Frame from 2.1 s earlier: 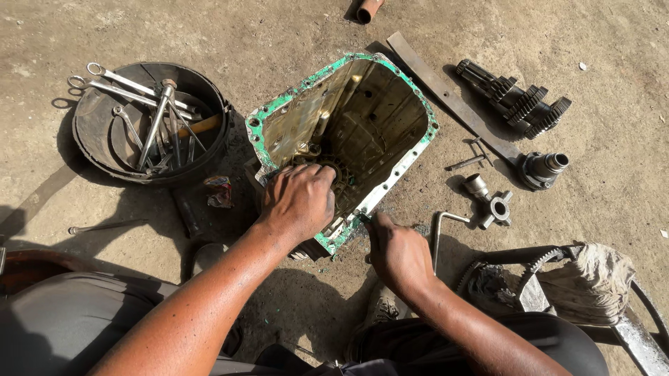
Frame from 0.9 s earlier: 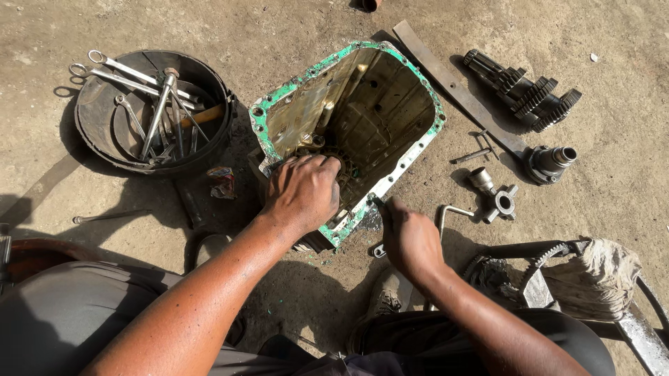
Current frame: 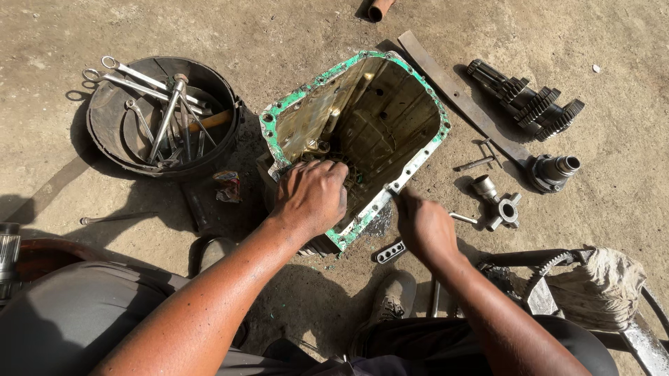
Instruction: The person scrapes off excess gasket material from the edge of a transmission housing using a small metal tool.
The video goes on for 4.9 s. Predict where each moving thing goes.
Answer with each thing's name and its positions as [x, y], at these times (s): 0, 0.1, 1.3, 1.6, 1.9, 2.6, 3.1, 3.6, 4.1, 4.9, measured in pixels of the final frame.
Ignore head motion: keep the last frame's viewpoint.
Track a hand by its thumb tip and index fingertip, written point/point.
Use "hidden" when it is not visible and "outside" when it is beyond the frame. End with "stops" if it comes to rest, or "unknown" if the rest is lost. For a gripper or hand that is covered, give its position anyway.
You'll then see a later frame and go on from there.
small metal scraper blade: [396, 195] [409, 183] [371, 227] [366, 228] [392, 196] [387, 204] [404, 188] [367, 230] [376, 221] [358, 242]
right hand: [401, 198]/[402, 204] [406, 193]/[408, 205] [386, 222]/[386, 223] [392, 222]/[386, 212] [398, 202]/[400, 204] [396, 210]/[398, 214] [406, 199]/[409, 204] [384, 231]/[382, 224] [388, 222]/[390, 225] [378, 234]/[378, 232]

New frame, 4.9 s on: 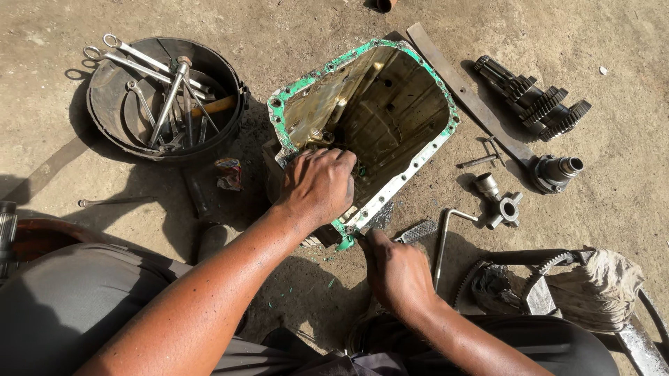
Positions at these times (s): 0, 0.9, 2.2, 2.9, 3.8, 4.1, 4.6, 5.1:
small metal scraper blade: [361, 237] [387, 208] [366, 228] [388, 200] [358, 236] [365, 224] [372, 219] [368, 224]
right hand: [381, 230]/[381, 228] [395, 222]/[399, 225] [386, 226]/[384, 227] [389, 211]/[394, 222] [372, 231]/[376, 233] [379, 231]/[380, 225] [372, 234]/[382, 239] [381, 228]/[385, 231]

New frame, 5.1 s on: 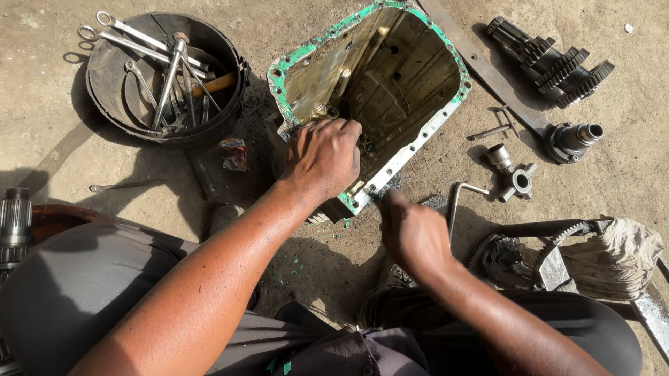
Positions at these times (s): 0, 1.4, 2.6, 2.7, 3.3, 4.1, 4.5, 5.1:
small metal scraper blade: [376, 198] [373, 199] [441, 134] [433, 139] [444, 123] [427, 141] [441, 125] [433, 135]
right hand: [389, 203]/[394, 205] [389, 197]/[396, 194] [442, 138]/[445, 149] [442, 139]/[443, 148] [446, 130]/[447, 136] [438, 139]/[440, 147] [446, 131]/[447, 141] [442, 136]/[446, 144]

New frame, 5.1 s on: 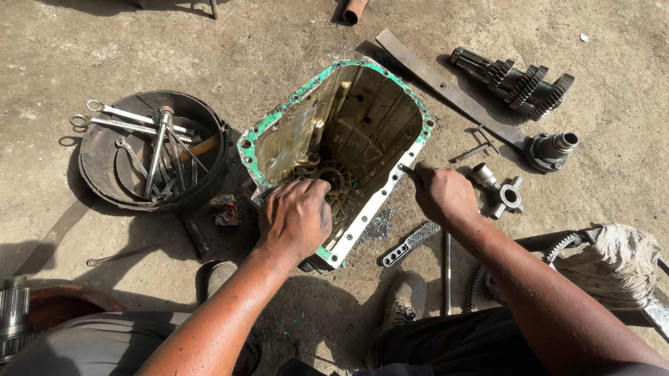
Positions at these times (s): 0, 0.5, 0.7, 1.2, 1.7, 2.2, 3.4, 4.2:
small metal scraper blade: [407, 170] [414, 161] [408, 164] [402, 176] [417, 162] [400, 186] [374, 222] [375, 210]
right hand: [415, 171]/[421, 177] [416, 167]/[424, 174] [413, 171]/[420, 177] [413, 176]/[418, 181] [419, 169]/[425, 174] [414, 185]/[415, 184] [383, 224]/[389, 226] [390, 214]/[398, 217]

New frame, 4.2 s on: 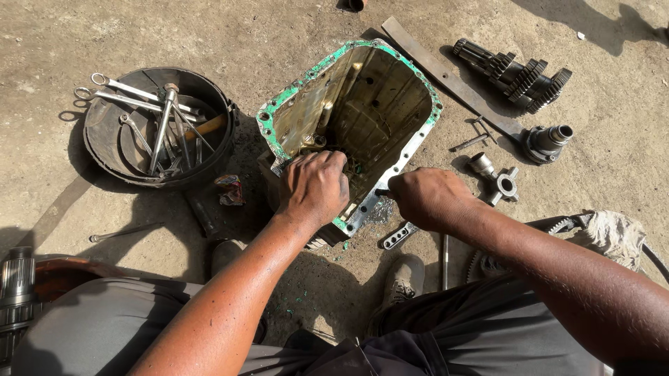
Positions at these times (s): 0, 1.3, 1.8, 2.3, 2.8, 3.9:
small metal scraper blade: [382, 192] [374, 205] [377, 208] [361, 220] [353, 220] [353, 234]
right hand: [397, 195]/[404, 199] [386, 218]/[394, 215] [383, 213]/[387, 219] [369, 224]/[375, 226] [369, 220]/[369, 225] [361, 242]/[369, 247]

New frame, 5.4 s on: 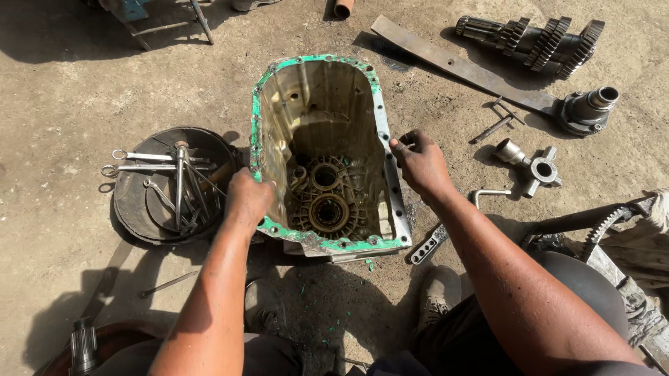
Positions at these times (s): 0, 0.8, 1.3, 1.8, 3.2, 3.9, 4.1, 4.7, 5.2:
transmission housing with green gasket: [326, 159] [305, 142] [317, 149] [329, 146] [288, 170] stops
small metal scraper blade: [408, 146] [438, 149] [438, 145] [463, 156] [415, 123] [412, 128] stops
left hand: [272, 182]/[263, 177] [287, 152]/[276, 160] [320, 211]/[308, 167] [322, 188]/[329, 189] [338, 257]/[322, 235] stops
right hand: [394, 140]/[400, 147] [447, 151]/[437, 164] [441, 155]/[436, 162] [466, 167]/[460, 172] [426, 128]/[430, 126] [417, 130]/[428, 133] [415, 136]/[426, 141] stops

